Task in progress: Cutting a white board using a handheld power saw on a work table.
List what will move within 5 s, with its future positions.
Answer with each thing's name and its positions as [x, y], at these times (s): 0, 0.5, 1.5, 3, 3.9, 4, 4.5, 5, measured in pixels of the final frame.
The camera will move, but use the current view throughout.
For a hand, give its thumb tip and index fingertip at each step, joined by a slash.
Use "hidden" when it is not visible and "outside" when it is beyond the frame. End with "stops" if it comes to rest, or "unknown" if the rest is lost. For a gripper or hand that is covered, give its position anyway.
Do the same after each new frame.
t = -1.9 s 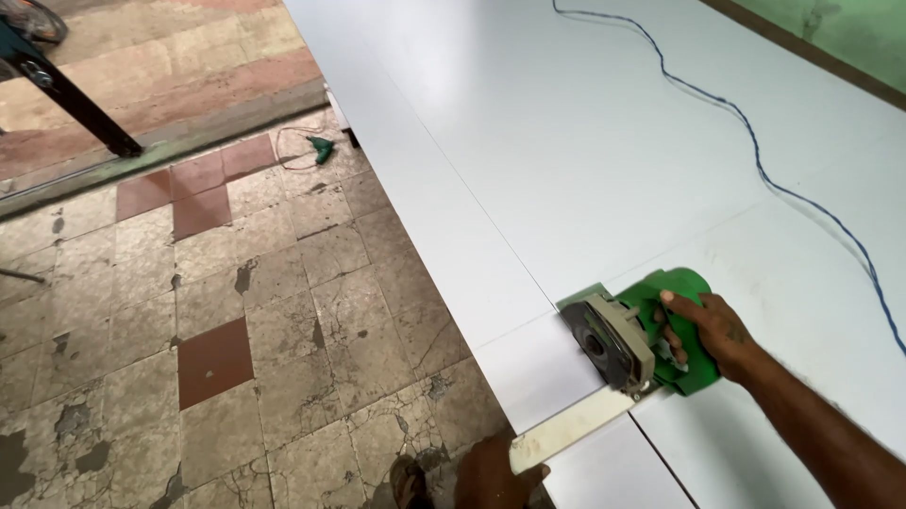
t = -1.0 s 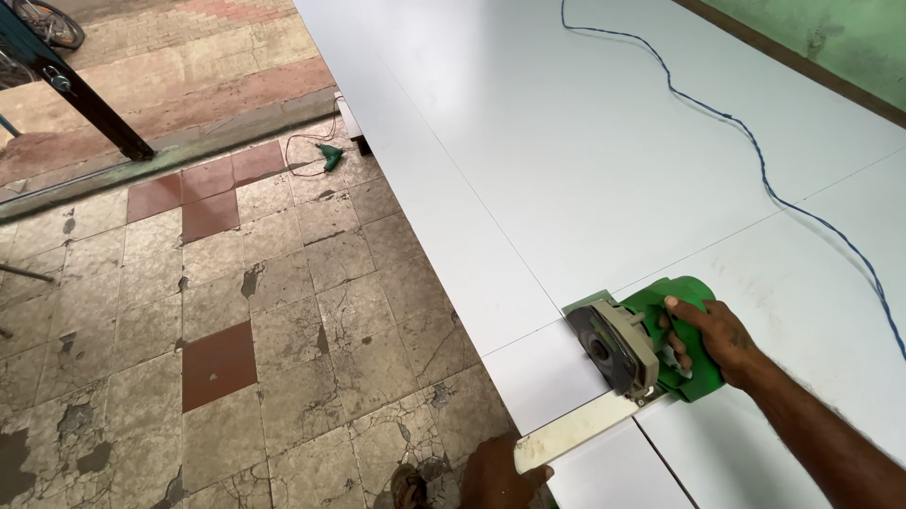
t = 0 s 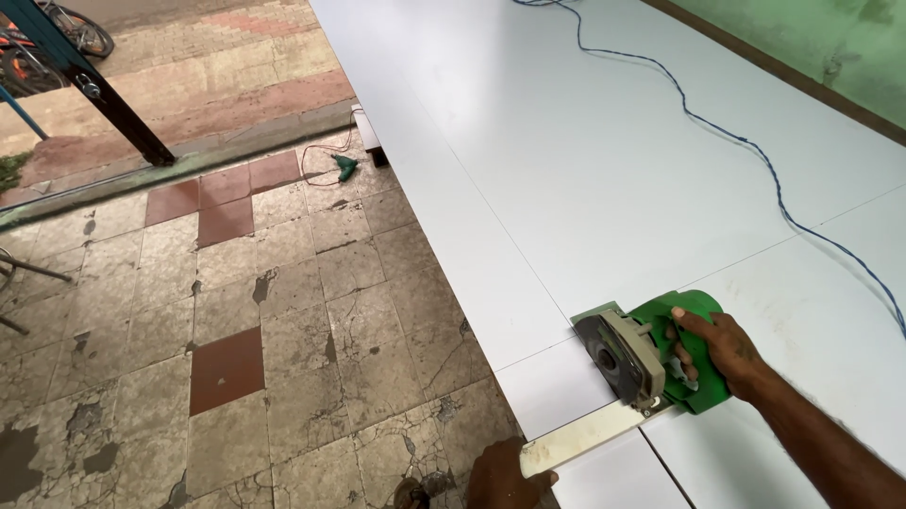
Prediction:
green circular saw with white guide fence: [650, 355] [649, 356] [646, 353] [645, 347] [641, 345] stops
left hand: [555, 482]/[529, 454] [555, 482]/[529, 457] [552, 476]/[527, 447] [551, 468]/[527, 445] [547, 465]/[523, 443] [547, 466]/[523, 446] [545, 464]/[525, 442] [544, 459]/[523, 435]
right hand: [676, 311]/[674, 341] [672, 309]/[673, 340] [669, 308]/[669, 337] [668, 301]/[669, 329] [666, 301]/[665, 328] [665, 300]/[664, 328] stops

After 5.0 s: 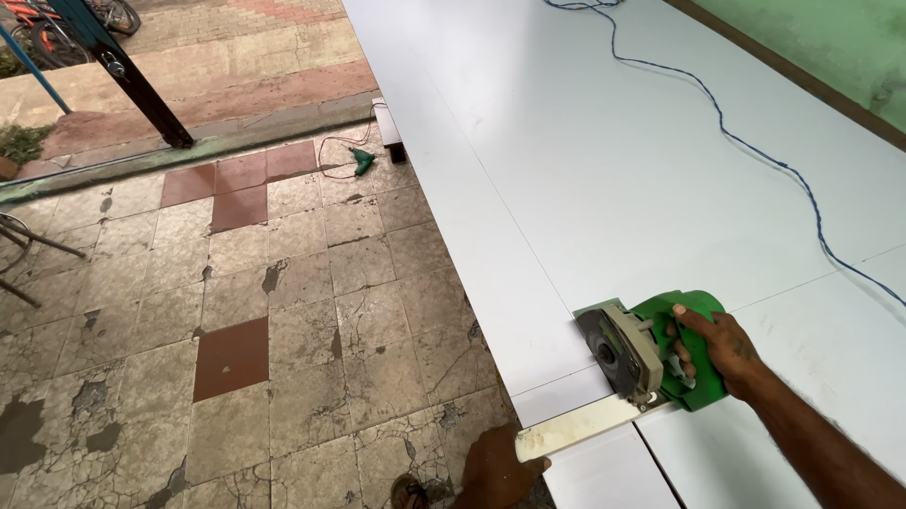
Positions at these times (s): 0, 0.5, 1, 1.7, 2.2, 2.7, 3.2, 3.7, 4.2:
left hand: [547, 465]/[527, 439] [548, 466]/[524, 443] [548, 465]/[524, 444] [545, 461]/[522, 435] [544, 459]/[526, 434] [542, 457]/[524, 428] [542, 455]/[521, 427] [541, 453]/[522, 428] [541, 451]/[515, 425]

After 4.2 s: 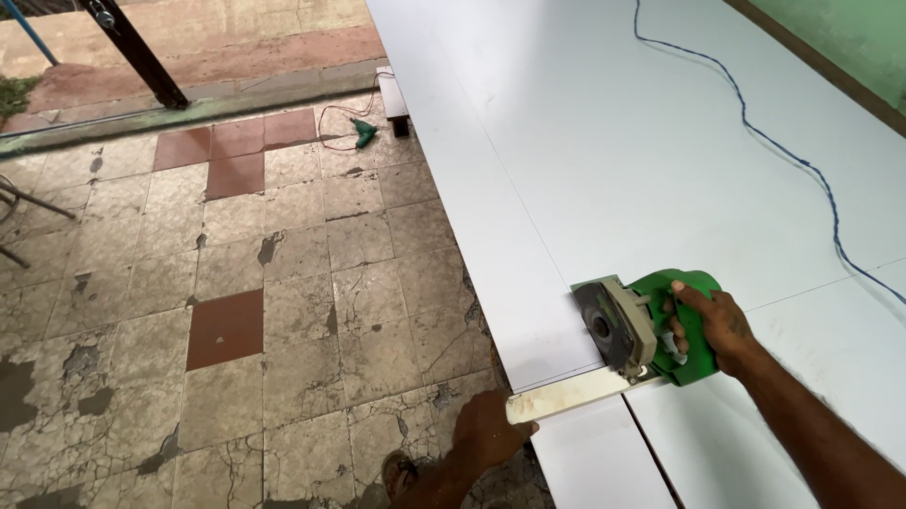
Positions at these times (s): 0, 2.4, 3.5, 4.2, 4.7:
green circular saw with white guide fence: [646, 329] [637, 315] [633, 308] stops
right hand: [673, 285]/[671, 311] [668, 281]/[664, 310] [664, 272]/[660, 300] stops

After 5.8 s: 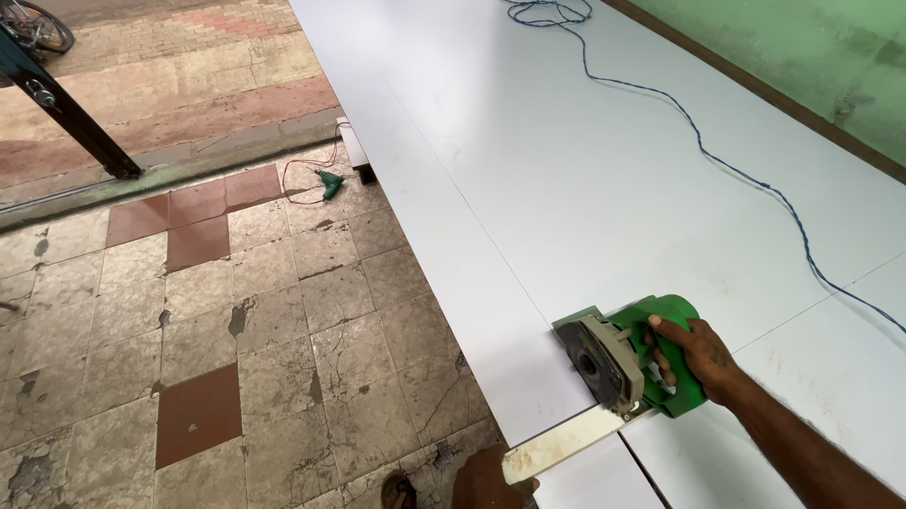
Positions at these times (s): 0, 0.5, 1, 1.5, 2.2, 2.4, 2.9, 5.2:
green circular saw with white guide fence: [628, 362] [628, 359] [628, 358] [626, 358] [623, 356] [622, 355] [620, 354] [613, 335]

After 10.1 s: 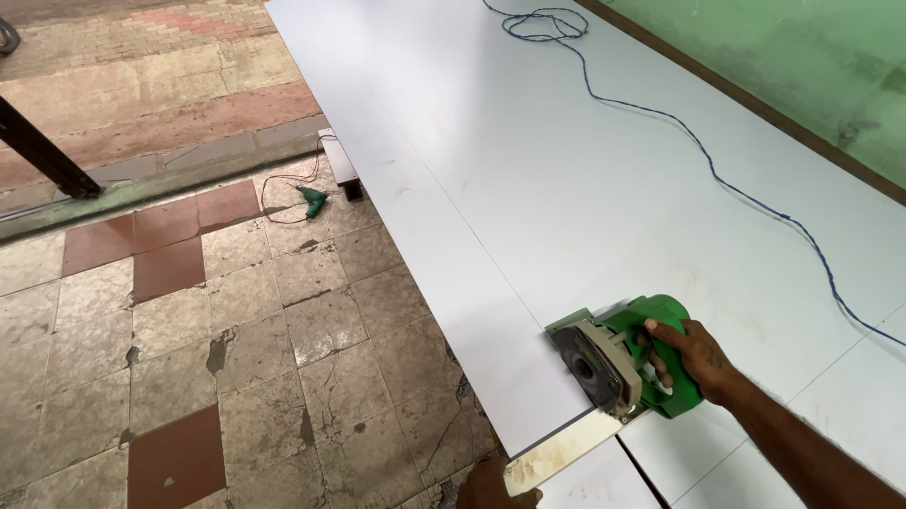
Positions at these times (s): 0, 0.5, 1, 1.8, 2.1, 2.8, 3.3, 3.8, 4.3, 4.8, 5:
left hand: [534, 496]/[514, 459] [532, 492]/[513, 461] [532, 489]/[512, 465] [531, 487]/[511, 463] [530, 486]/[511, 462] [528, 485]/[510, 460] [527, 483]/[508, 458] [528, 478]/[511, 451] stops
right hand: [649, 320]/[645, 349] [646, 317]/[643, 345] [643, 314]/[641, 344] [642, 313]/[640, 341] [641, 312]/[638, 341] [640, 312]/[638, 340] [640, 311]/[637, 340] [639, 309]/[637, 336] [637, 309]/[635, 337] stops

